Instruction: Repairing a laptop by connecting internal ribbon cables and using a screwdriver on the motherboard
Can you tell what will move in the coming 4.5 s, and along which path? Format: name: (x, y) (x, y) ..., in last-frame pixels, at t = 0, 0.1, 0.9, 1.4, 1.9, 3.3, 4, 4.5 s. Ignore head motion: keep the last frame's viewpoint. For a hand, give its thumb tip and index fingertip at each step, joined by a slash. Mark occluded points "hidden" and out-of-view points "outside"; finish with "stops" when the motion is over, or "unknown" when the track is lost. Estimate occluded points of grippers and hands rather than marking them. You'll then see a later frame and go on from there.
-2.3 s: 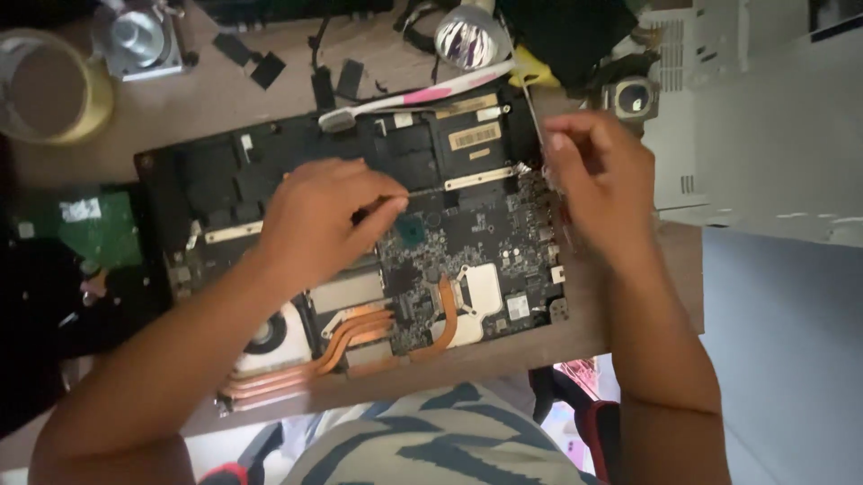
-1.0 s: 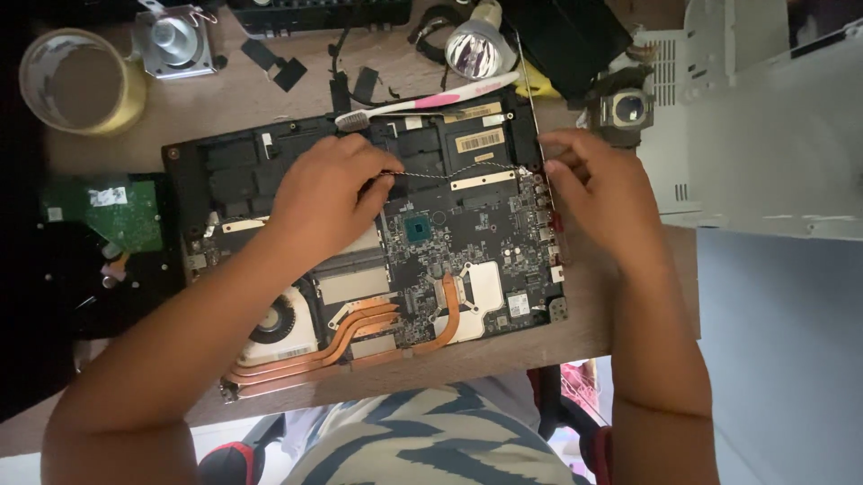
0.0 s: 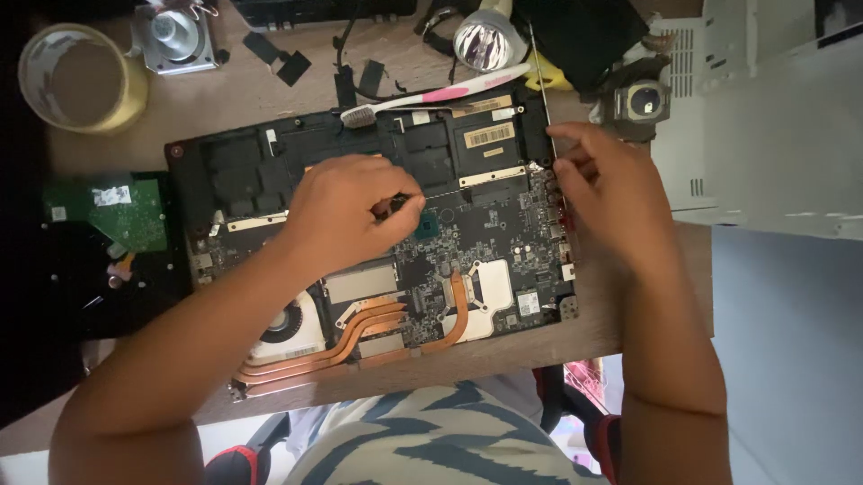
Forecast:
left hand: (419, 196)/(419, 201) (420, 196)/(419, 200) (420, 197)/(418, 201) (418, 219)/(417, 205) (413, 212)/(416, 203) (422, 221)/(418, 204) (420, 192)/(419, 194) (422, 197)/(419, 197)
right hand: (558, 167)/(549, 133) (556, 168)/(548, 132) (559, 167)/(546, 133) (556, 170)/(545, 135) (558, 169)/(546, 135) (559, 170)/(546, 134) (535, 261)/(528, 245) (532, 256)/(532, 256)

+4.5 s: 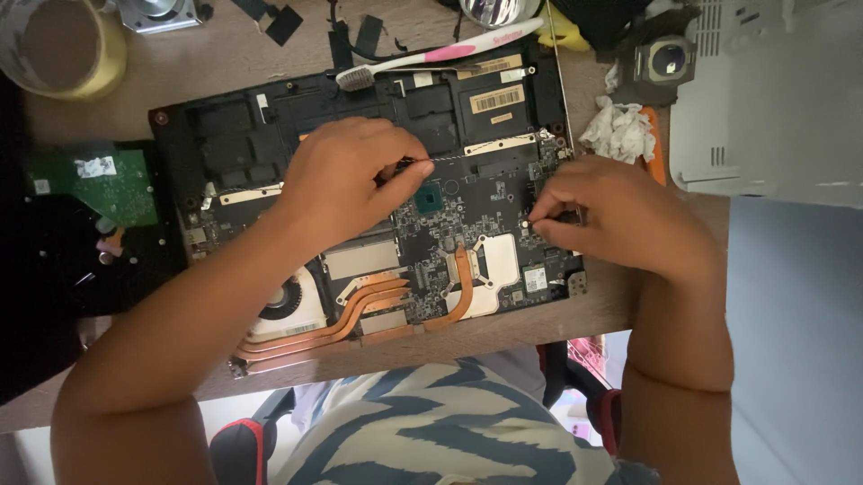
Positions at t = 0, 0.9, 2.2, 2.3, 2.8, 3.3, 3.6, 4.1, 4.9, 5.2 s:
right hand: (541, 228)/(541, 228) (534, 218)/(533, 210) (475, 245)/(465, 240) (476, 242)/(465, 241) (480, 239)/(463, 245) (476, 246)/(465, 246) stops

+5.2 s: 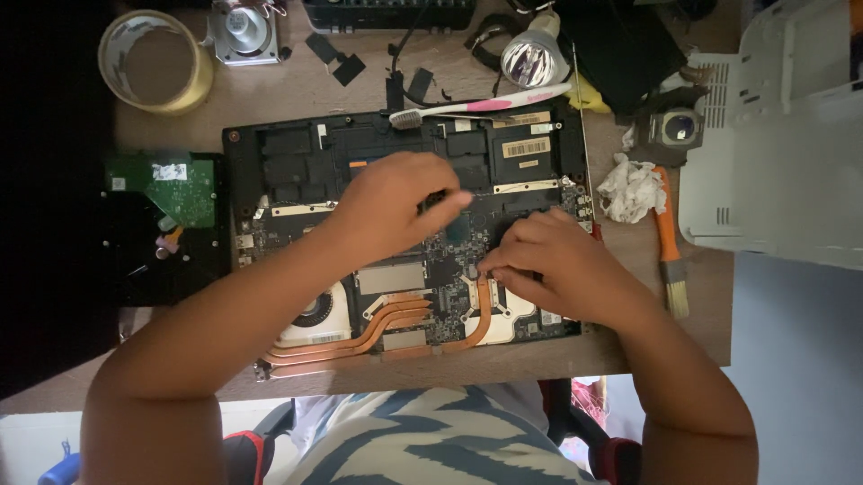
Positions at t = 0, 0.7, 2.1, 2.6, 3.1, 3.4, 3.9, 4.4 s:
thin twisted cable: (489, 194) (486, 186) (471, 192) (472, 193) (472, 195) (477, 192) (478, 194) (476, 186)
left hand: (465, 195)/(457, 195) (455, 176)/(455, 175) (459, 311)/(443, 208) (459, 308)/(449, 209) (460, 308)/(448, 207) (463, 307)/(455, 200) stops
right hand: (495, 273)/(487, 270) (521, 234)/(510, 220) (533, 203)/(525, 193) (532, 203)/(524, 193) (531, 204)/(523, 191) (530, 205)/(523, 193) (531, 205)/(524, 195) (522, 204)/(515, 199)

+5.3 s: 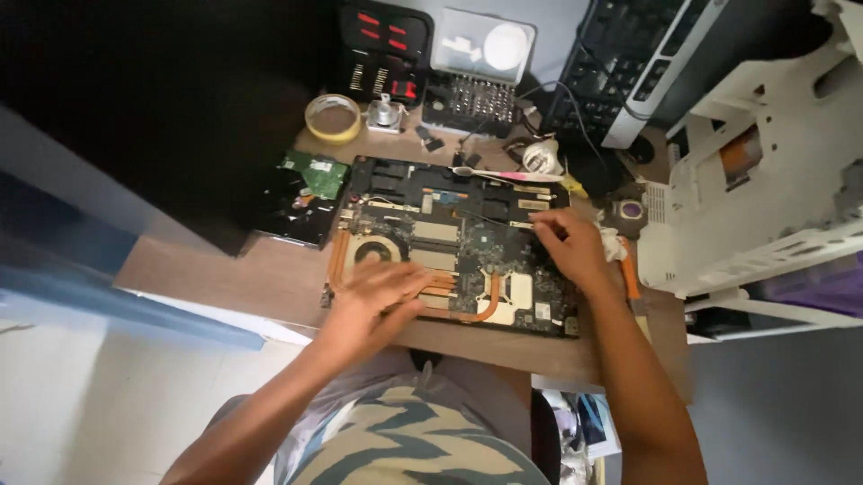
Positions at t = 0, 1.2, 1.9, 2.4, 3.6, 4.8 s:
opened black laptop: (456, 242) (450, 233) (454, 230) stops
left hand: (424, 307)/(434, 277) (427, 302)/(429, 255) (426, 298)/(430, 265) (517, 315)/(534, 276) (509, 307)/(532, 275) (514, 301)/(531, 274)
right hand: (538, 222)/(533, 213) (522, 236)/(518, 218) (531, 240)/(523, 215) (571, 165)/(562, 158) (563, 170)/(555, 165) (563, 172)/(554, 166)

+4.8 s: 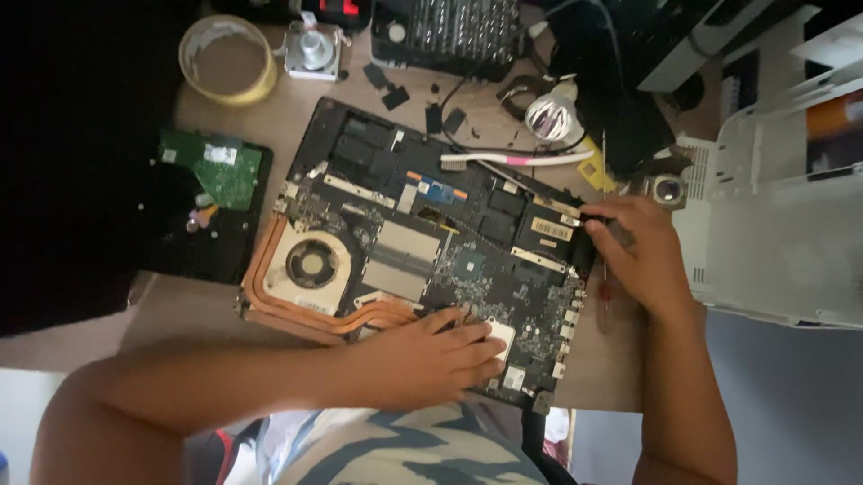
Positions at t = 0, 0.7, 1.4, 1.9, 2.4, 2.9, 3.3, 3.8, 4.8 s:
long red-handled screwdriver: (604, 263) (604, 263) (604, 263) (604, 263) (604, 263) (604, 263) (605, 278) (687, 308) (664, 441)
left hand: (466, 391)/(499, 362) (464, 392)/(499, 362) outside outside outside outside outside/(321, 417) (348, 462)/(351, 460) (430, 386)/(435, 383)
right hand: (593, 224)/(584, 209) (613, 222)/(612, 199) (609, 219)/(597, 198) (613, 225)/(603, 206) (615, 220)/(606, 197) (615, 219)/(605, 199) (602, 303)/(612, 293) (725, 356)/(759, 340) outside/(801, 469)

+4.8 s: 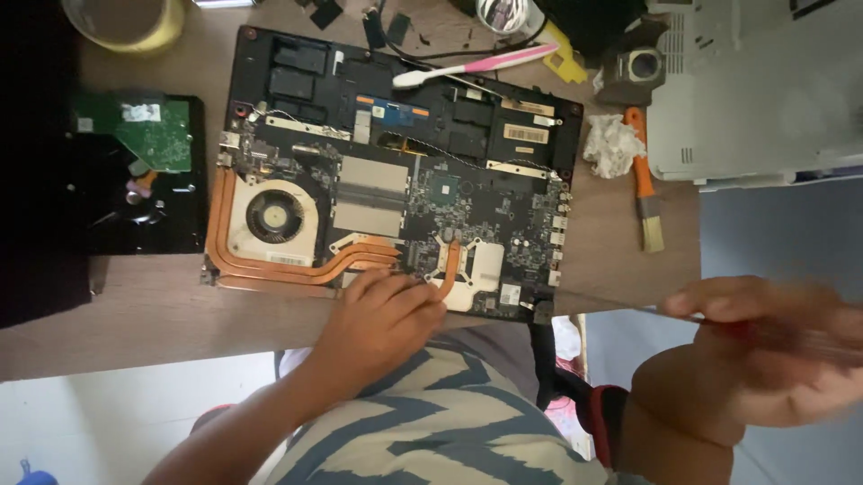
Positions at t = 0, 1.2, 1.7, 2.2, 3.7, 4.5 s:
long red-handled screwdriver: (681, 317) (642, 248) (634, 289) (637, 270) (631, 260) (660, 298)
right hand: (819, 361)/(832, 305) (738, 264)/(774, 216) (737, 310)/(765, 263) (736, 299)/(771, 251) (703, 279)/(762, 237) (731, 319)/(800, 267)

